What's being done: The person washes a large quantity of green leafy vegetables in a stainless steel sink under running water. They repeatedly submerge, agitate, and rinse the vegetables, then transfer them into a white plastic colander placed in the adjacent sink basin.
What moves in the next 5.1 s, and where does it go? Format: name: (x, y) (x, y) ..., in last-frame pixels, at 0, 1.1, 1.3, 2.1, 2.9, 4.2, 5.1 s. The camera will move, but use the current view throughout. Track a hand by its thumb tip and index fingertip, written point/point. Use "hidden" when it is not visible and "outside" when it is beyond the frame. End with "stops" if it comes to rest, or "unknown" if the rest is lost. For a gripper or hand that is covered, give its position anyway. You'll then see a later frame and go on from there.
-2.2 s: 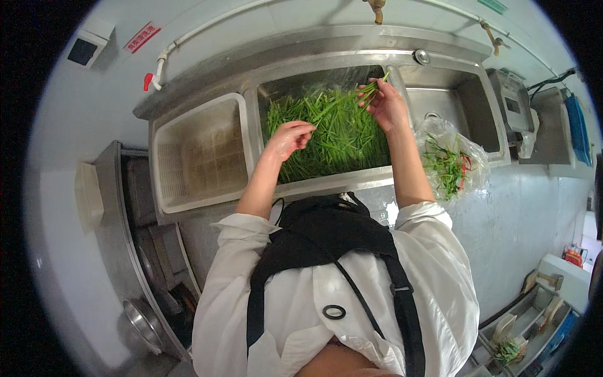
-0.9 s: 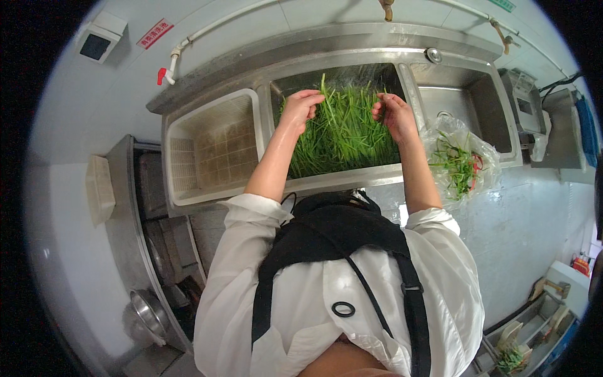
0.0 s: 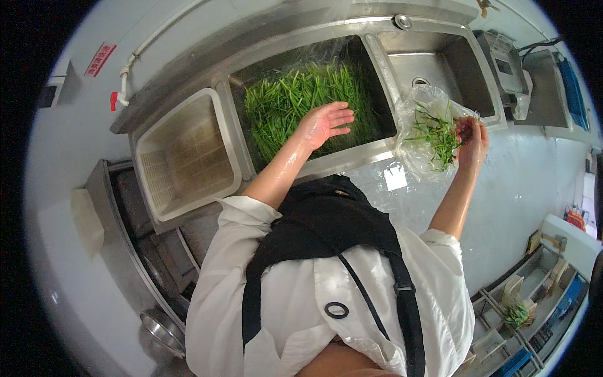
bunch of long green leafy vegetables: (311, 99) (307, 101) (308, 100) (316, 100) (300, 107) stops
single green stalk: hidden hidden hidden hidden hidden (351, 129) (366, 110)
left hand: (333, 103)/(346, 105) (306, 111)/(285, 115) (295, 109)/(276, 104) (277, 89)/(277, 90) (308, 105)/(307, 102) (319, 115)/(330, 107) (296, 131)/(301, 125)
right hand: (468, 120)/(461, 118) (318, 117)/(329, 114) (322, 121)/(324, 122) (327, 118)/(328, 117) (301, 113)/(307, 108) (360, 105)/(366, 88) (365, 113)/(365, 120)

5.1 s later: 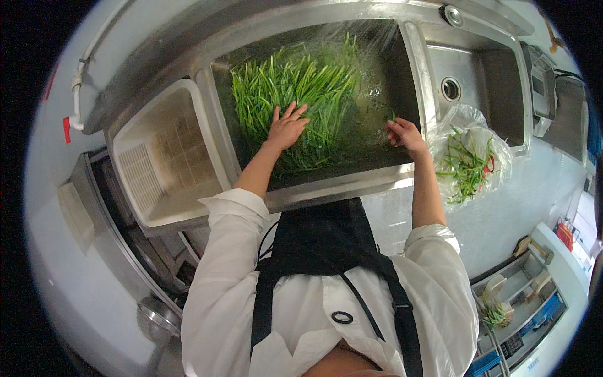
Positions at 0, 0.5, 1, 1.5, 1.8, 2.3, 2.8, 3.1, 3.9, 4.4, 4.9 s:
bunch of long green leafy vegetables: (306, 104) (306, 104) (306, 104) (306, 104) (306, 104) (306, 104) (306, 104) (306, 104) (289, 101) (295, 98) (294, 101)
single green stalk: (392, 121) (498, 136) (491, 153) (495, 149) (489, 152) (511, 141) (429, 104) (351, 127) hidden hidden hidden
left hand: (299, 128)/(306, 120) (290, 132)/(298, 121) (297, 101)/(292, 92) (298, 111)/(292, 99) (292, 117)/(288, 104) (298, 108)/(293, 97) (400, 125)/(401, 133) (342, 142)/(342, 147) (279, 117)/(269, 122) (291, 116)/(265, 105) (282, 117)/(251, 112)
right hand: (389, 122)/(387, 129) (492, 166)/(490, 160) (493, 165)/(493, 161) (466, 156)/(465, 153) (488, 163)/(491, 165) (521, 135)/(515, 129) (446, 89)/(438, 87) (368, 94)/(364, 93) (298, 114)/(309, 97) (309, 114)/(336, 85) (318, 104)/(339, 97)

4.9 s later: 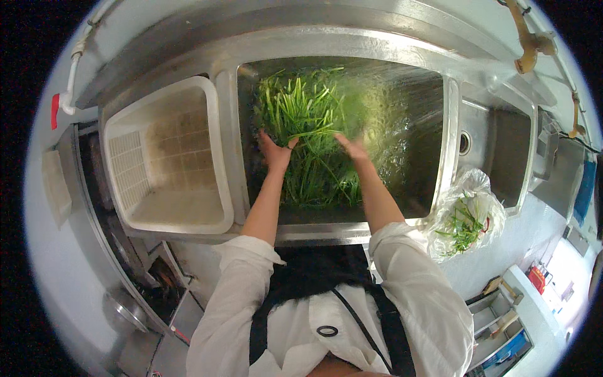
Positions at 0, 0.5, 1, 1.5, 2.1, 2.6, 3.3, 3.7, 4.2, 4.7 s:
bunch of long green leafy vegetables: (309, 127) (310, 126) (331, 133) (349, 136) (359, 130) (355, 133) (361, 142) (357, 142) (352, 138) (358, 139)
left hand: (293, 141)/(261, 129) (279, 146)/(268, 142) (301, 149)/(290, 119) (312, 130)/(296, 111) (330, 136)/(324, 132) (339, 125)/(304, 120) (333, 156)/(331, 138) (333, 155)/(325, 140) (339, 149)/(332, 135) (339, 140)/(315, 130)
right hand: (333, 135)/(353, 130) (333, 145)/(342, 139) (350, 140)/(373, 113) (388, 126)/(411, 116) (379, 150)/(380, 138) (380, 121)/(404, 115) (377, 159)/(376, 145) (375, 158)/(383, 138) (352, 107)/(359, 94) (393, 97)/(399, 96)

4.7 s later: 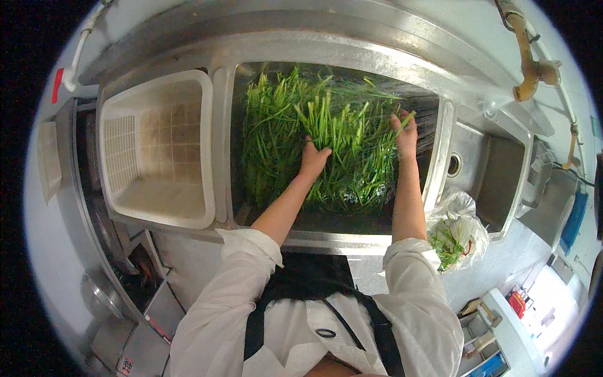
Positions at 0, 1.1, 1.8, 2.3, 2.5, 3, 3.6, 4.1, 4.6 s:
bunch of long green leafy vegetables: (351, 151) (363, 157) (363, 156) (364, 152) (372, 156) (434, 159) (303, 131) (149, 143) (149, 143)
left hand: (331, 149)/(309, 136) (337, 106)/(348, 111) (355, 134)/(332, 120) (356, 162)/(350, 151) (362, 180)/(362, 156) (405, 209)/(415, 124) (264, 122)/(275, 58) (88, 116)/(105, 65) (111, 120)/(103, 113)
right hand: (391, 113)/(397, 113) (340, 119)/(350, 106) (401, 133)/(407, 129) (363, 169)/(367, 159) (368, 186)/(376, 167) (425, 188)/(448, 143) (335, 153)/(353, 78) (131, 97)/(154, 42) (133, 131)/(167, 75)

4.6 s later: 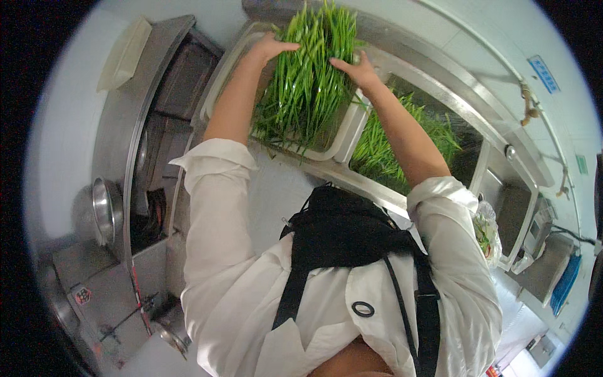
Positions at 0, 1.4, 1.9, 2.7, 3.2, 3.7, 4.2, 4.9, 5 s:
bunch of long green leafy vegetables: (309, 80) (300, 100) stops
bunch of long green leafy vegetables: hidden (407, 157) (408, 156) (400, 155) (432, 159) (418, 167) (409, 158) (415, 160) (414, 163)
bunch of long green leafy vegetables: (386, 141) (386, 141) (384, 134) (387, 135) (381, 134) (381, 126) stops
left hand: (290, 46)/(274, 38) (378, 118)/(376, 101) (374, 135)/(358, 121) (392, 133)/(367, 134) (372, 130)/(374, 134) (414, 137)/(408, 124) (419, 115)/(419, 124) (419, 124)/(408, 127) (424, 132)/(407, 127)
right hand: (333, 61)/(357, 51) (430, 156)/(449, 158) (428, 144)/(432, 154) (393, 143)/(394, 152) (434, 157)/(429, 157) (423, 156)/(430, 161) (419, 125)/(418, 126) (443, 137)/(449, 140) (445, 145)/(448, 151)

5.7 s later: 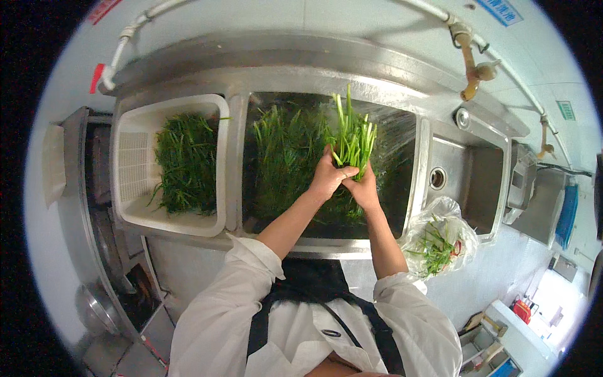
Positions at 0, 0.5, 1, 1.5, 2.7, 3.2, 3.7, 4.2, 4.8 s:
bunch of long green leafy vegetables: (351, 151) (307, 95) (157, 141) (183, 161) stops
bunch of long green leafy vegetables: (285, 156) (285, 156) (285, 156) (285, 156) (290, 159) (299, 158) (309, 174) (318, 180) (310, 183)
left hand: (356, 168)/(348, 147) (312, 123)/(291, 76) (144, 119)/(137, 96) (207, 148)/(202, 140) (275, 149)/(256, 137) (296, 148)/(280, 157) (282, 162)/(261, 156) (309, 117)/(307, 127) (291, 139)/(309, 138)
right hand: (343, 176)/(354, 152) (283, 125)/(308, 83) (137, 158)/(159, 103) (366, 175)/(386, 175) (347, 194)/(348, 193) (298, 155)/(316, 155) (342, 169)/(354, 167) (325, 131)/(325, 132) (304, 140)/(312, 136)

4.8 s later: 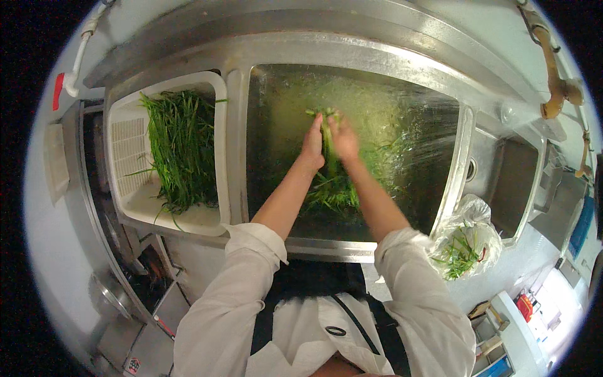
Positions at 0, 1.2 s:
bunch of long green leafy vegetables: (331, 170) (344, 167)
left hand: (310, 118)/(331, 118) (326, 116)/(333, 121)
right hand: (326, 120)/(335, 114) (342, 122)/(353, 121)

